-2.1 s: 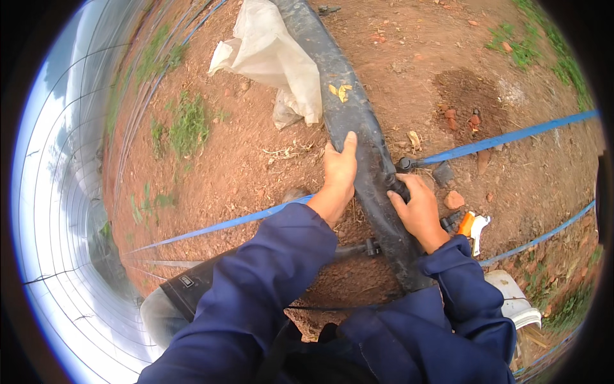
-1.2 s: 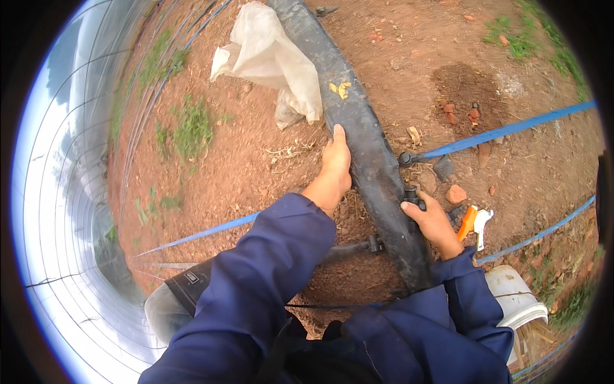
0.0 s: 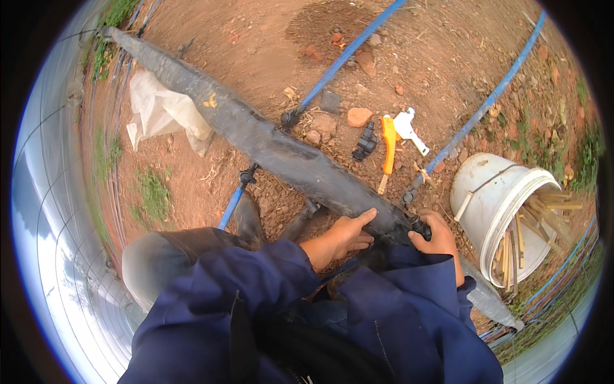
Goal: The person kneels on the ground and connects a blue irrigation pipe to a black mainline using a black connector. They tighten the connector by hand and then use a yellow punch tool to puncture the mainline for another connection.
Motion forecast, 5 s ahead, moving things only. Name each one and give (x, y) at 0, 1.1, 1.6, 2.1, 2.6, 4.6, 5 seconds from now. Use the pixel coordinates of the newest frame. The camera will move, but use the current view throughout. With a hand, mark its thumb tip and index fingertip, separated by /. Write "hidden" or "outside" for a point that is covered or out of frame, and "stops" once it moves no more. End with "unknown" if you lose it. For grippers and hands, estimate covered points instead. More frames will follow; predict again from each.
black valve connector: (420, 229) (421, 219) (419, 223) (421, 225) (418, 226) (394, 238) (404, 245)
black lay-flat mainline hose: (312, 173) (305, 171) (301, 173) (300, 173) (298, 173) (302, 176) (302, 177)
left hand: (374, 209)/(369, 224) (381, 219)/(390, 212) (380, 228)/(389, 219) (378, 232)/(384, 225) (378, 231)/(384, 225) (372, 238)/(380, 234) (372, 239)/(380, 235)
right hand: (411, 234)/(422, 217) (420, 226)/(423, 210) (416, 229)/(416, 218) (414, 233)/(422, 219) (413, 232)/(421, 222) (395, 246)/(399, 235) (393, 231)/(402, 244)

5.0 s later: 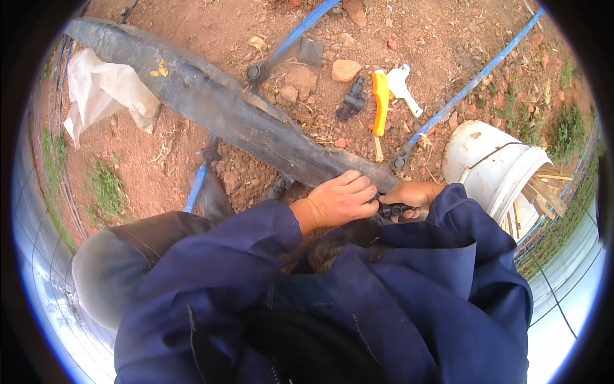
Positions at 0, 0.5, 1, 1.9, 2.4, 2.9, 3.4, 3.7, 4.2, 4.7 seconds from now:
black valve connector: (392, 210) (385, 206) (407, 188) (405, 176) (405, 173) stops
left hand: (362, 208)/(371, 204) (361, 209)/(369, 204) (384, 208)/(379, 191) (386, 185)/(386, 173) (392, 183)/(394, 163) (383, 183)/(391, 158) (393, 185)/(397, 160) (383, 174)/(390, 160) (388, 184)/(392, 168) (387, 180)/(393, 158)
right hand: (380, 196)/(389, 209) (385, 202)/(394, 196) (402, 191)/(404, 183) (406, 177)/(401, 175) (405, 176)/(403, 166) (407, 168)/(402, 153) (407, 168)/(404, 153) (401, 177)/(396, 165) stops

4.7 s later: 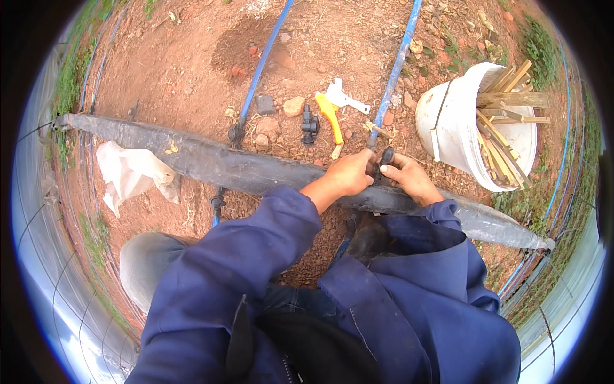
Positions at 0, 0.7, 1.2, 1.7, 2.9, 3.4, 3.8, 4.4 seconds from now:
left hand: (372, 181)/(371, 160) (375, 182)/(372, 155) (372, 186)/(375, 154) (376, 189)/(372, 158) (377, 180)/(364, 161) (373, 175)/(364, 164) (373, 177)/(366, 160) (359, 160)/(358, 144)
right hand: (381, 167)/(377, 163) (377, 167)/(385, 167) (386, 168)/(378, 162) (380, 175)/(378, 166) (368, 169)/(376, 161) (370, 162)/(387, 163) (368, 158)/(375, 160) (369, 138)/(369, 141)

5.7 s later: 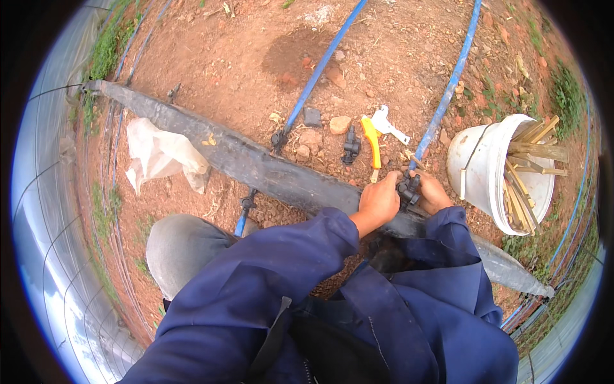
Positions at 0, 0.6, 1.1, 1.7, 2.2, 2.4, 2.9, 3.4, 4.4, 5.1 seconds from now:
blue irrigation pipe: (453, 83) (453, 83) (453, 83) (453, 83) (453, 83) (453, 83) (453, 83) (453, 83) (486, 25) (480, 66)
left hand: (394, 193)/(396, 176) (393, 195)/(394, 179) (392, 198)/(391, 188) (395, 190)/(401, 179) (391, 192)/(391, 185) (391, 193)/(391, 186) (393, 195)/(397, 186) (398, 195)/(405, 190) (392, 204)/(394, 188) (407, 189)/(403, 178)
right hand: (408, 169)/(402, 172) (406, 174)/(407, 185) (402, 178)/(406, 186) (411, 175)/(402, 176) (395, 165)/(388, 171) (396, 165)/(390, 171) (403, 165)/(398, 171) (404, 168)/(398, 175) (431, 109)/(431, 118) (435, 126)/(436, 134)

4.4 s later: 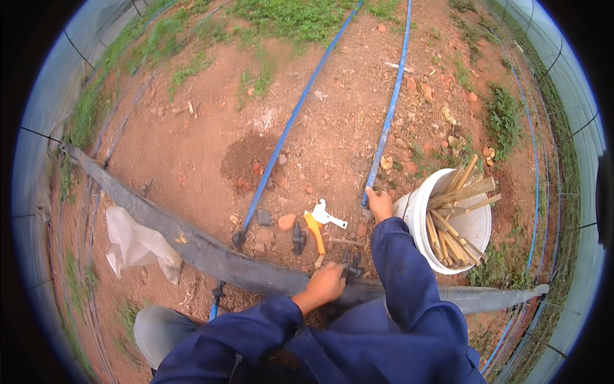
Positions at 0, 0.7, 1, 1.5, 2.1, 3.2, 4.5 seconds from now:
blue irrigation pipe: (391, 108) (380, 154) (384, 168) (384, 179) (382, 181) (381, 181) (376, 188)
left hand: (343, 280)/(343, 266) (353, 264)/(349, 256) (362, 264)/(351, 254) (360, 255)/(355, 251) (357, 257)/(356, 256) (364, 249)/(364, 255) (360, 245)/(367, 251)
right hand: (368, 188)/(370, 196) (370, 205)/(372, 211) (373, 219)/(373, 225) (373, 225)/(371, 230) (371, 228)/(366, 230) (379, 211)/(368, 215) (378, 201)/(371, 212)

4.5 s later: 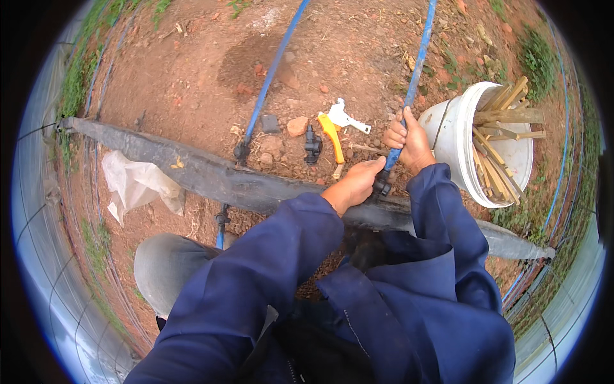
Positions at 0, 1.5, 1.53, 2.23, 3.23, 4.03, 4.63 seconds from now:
left hand: (385, 155)/(393, 164) (389, 162)/(396, 166) (390, 163)/(396, 166) (388, 171)/(387, 171) (386, 168)/(383, 166) (385, 161)/(388, 164) (388, 166)/(382, 164)
right hand: (407, 106)/(400, 118) (403, 110)/(396, 124) (403, 110)/(396, 124) (401, 111)/(393, 125) (404, 111)/(395, 122) (385, 148)/(378, 149) (393, 141)/(394, 148)

